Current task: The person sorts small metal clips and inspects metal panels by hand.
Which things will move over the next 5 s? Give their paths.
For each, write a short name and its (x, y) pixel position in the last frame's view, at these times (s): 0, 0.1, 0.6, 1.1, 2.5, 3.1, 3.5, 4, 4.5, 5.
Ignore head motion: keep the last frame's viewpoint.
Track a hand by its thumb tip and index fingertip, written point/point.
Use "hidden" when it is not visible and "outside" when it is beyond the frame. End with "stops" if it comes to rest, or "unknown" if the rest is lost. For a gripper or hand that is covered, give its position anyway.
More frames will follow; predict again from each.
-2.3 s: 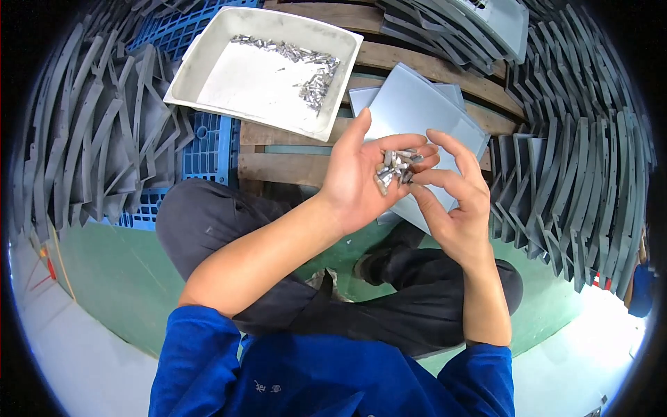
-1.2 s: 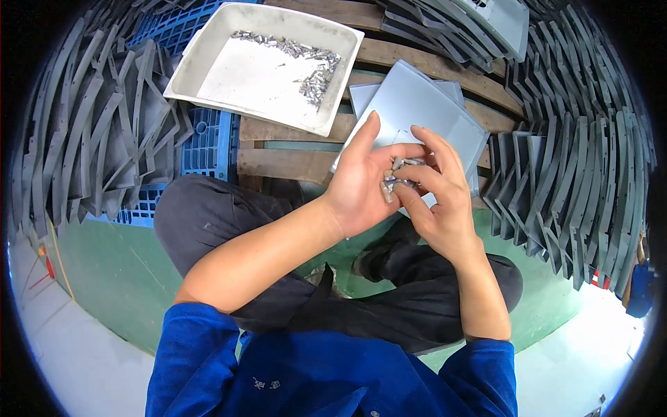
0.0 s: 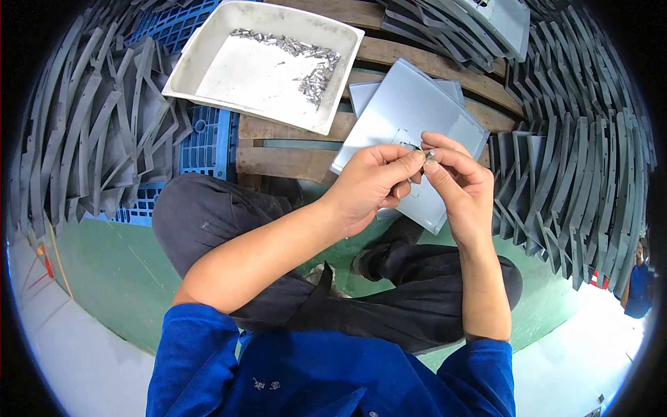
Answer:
handful of small metal clips: (400, 185) (400, 185) (397, 181) (397, 182) (376, 160) (386, 158) (387, 160) (385, 161) hidden hidden
left hand: (419, 154)/(422, 172) (417, 154)/(421, 170) (415, 153)/(422, 167) (414, 153)/(420, 167) (389, 134)/(390, 147) (397, 135)/(398, 149) stops
right hand: (429, 167)/(425, 156) (428, 168)/(423, 154) (443, 156)/(424, 153) (434, 157)/(420, 149) (434, 164)/(433, 164) (429, 169)/(428, 169) stops

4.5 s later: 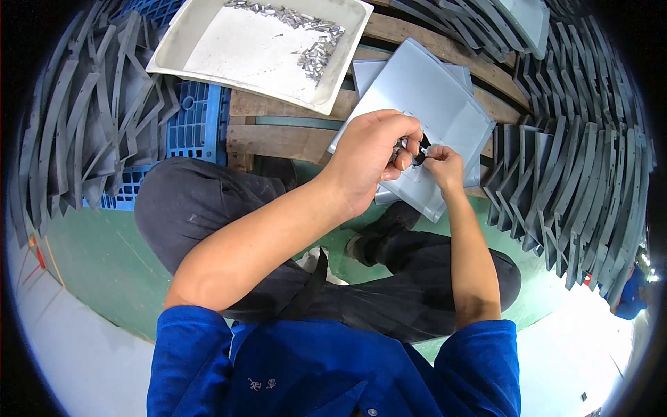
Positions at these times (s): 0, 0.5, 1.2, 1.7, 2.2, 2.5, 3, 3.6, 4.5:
handful of small metal clips: hidden hidden (402, 144) (402, 148) (414, 156) (418, 160) (418, 161) (415, 168) (411, 169)
right hand: (428, 159)/(429, 154) (427, 154)/(428, 155) (457, 124)/(456, 122) (458, 152)/(459, 139) (438, 186)/(439, 176) (461, 177)/(453, 166) (455, 177)/(459, 164) (433, 185)/(437, 160) (431, 184)/(436, 177)

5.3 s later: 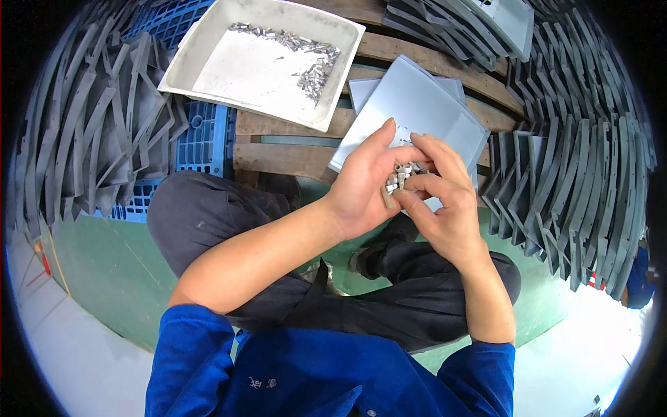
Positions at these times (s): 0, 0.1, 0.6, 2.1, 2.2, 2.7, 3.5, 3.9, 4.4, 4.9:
handful of small metal clips: (400, 178) (401, 179) (394, 175) (386, 175) (386, 175) (389, 176) (392, 174) (395, 179) (406, 190) (401, 185)
small metal clip: hidden hidden (458, 166) (431, 163) (431, 164) (430, 164) (433, 162) hidden hidden hidden
left hand: (385, 119)/(441, 158) (386, 120)/(441, 159) (383, 125)/(427, 153) (396, 149)/(408, 158) (397, 149)/(410, 158) (402, 150)/(414, 159) (389, 129)/(420, 157) (384, 121)/(430, 164) (398, 137)/(439, 176) (389, 131)/(437, 168)
right hand: (407, 195)/(411, 187) (407, 198)/(411, 189) (464, 171)/(464, 170) (437, 165)/(437, 164) (437, 165)/(437, 164) (437, 165)/(437, 163) (430, 161)/(436, 156) (458, 152)/(461, 138) (441, 195)/(441, 181) (416, 210)/(409, 192)

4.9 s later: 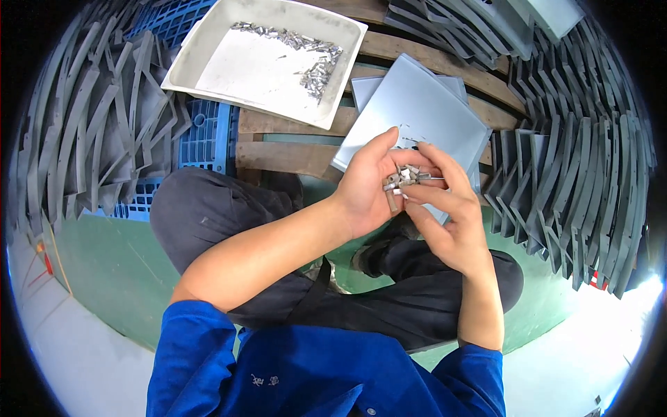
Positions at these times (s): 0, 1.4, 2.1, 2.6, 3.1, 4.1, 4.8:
small metal clip: hidden hidden (412, 185) (431, 176) (440, 171) (447, 167) (425, 172)
left hand: (391, 128)/(439, 165) (392, 127)/(446, 160) (394, 133)/(444, 165) (409, 149)/(419, 179) (387, 127)/(433, 156) (391, 135)/(439, 157) (389, 131)/(443, 155)
right hand: (418, 207)/(412, 189) (415, 200)/(417, 183) (417, 197)/(417, 183) (432, 185)/(434, 171) (439, 182)/(442, 166) (444, 181)/(445, 166) (423, 197)/(419, 182)

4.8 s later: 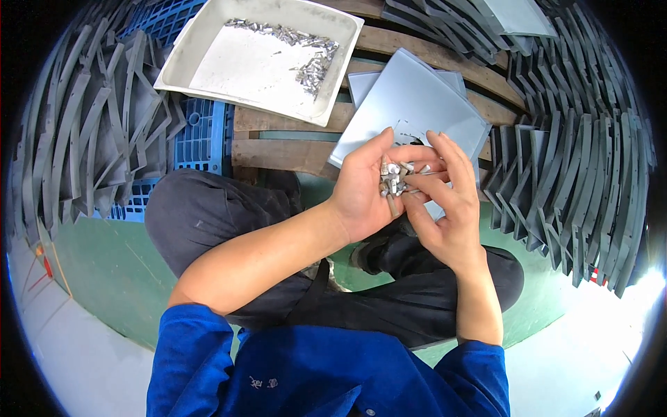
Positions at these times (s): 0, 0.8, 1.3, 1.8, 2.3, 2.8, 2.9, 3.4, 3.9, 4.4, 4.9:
handful of small metal clips: (395, 179) (396, 178) (395, 181) (391, 179) (364, 112) hidden hidden hidden hidden hidden hidden
left hand: (386, 128)/(442, 152) (383, 125)/(441, 152) (382, 126)/(442, 154) (388, 133)/(424, 159) (372, 83)/(376, 104) (295, 43)/(286, 53) (288, 41)/(278, 48) (277, 36)/(261, 33) (302, 72)/(313, 67) (270, 83)/(267, 72) (280, 87)/(277, 66)
right hand: (422, 194)/(417, 180) (424, 190)/(425, 177) (422, 190)/(420, 172) (437, 182)/(436, 170) (444, 182)/(443, 171) (420, 192)/(421, 181) (418, 190)/(420, 180) (413, 183)/(414, 167) (411, 180)/(411, 169) (416, 179)/(416, 169) (416, 185)/(415, 175)

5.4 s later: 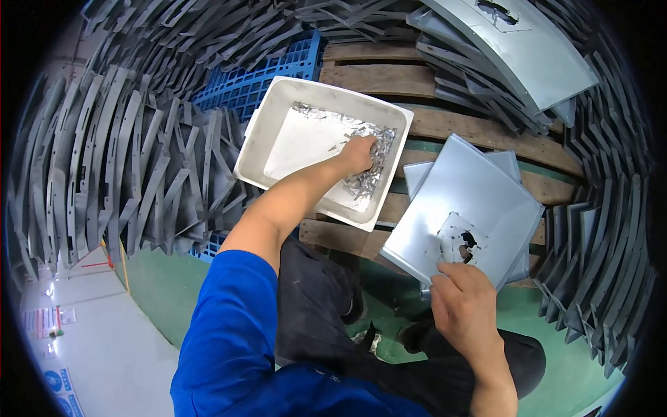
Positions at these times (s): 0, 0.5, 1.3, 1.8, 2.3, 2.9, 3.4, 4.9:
handful of small metal clips: hidden hidden hidden (311, 106) (256, 94) (341, 184) (410, 243) (423, 281)
left hand: (367, 162)/(372, 144) (381, 157)/(388, 144) (362, 126)/(359, 132) (300, 86)/(308, 91) (252, 78)/(260, 73) (345, 157)/(348, 164) (396, 207)/(439, 215) (424, 234)/(467, 250)
right hand: (442, 294)/(442, 283) (438, 296)/(438, 283) (416, 279)/(420, 274) (404, 269)/(410, 263) (416, 270)/(420, 264) (445, 265)/(446, 256) (471, 246)/(472, 234) (450, 274)/(446, 256)

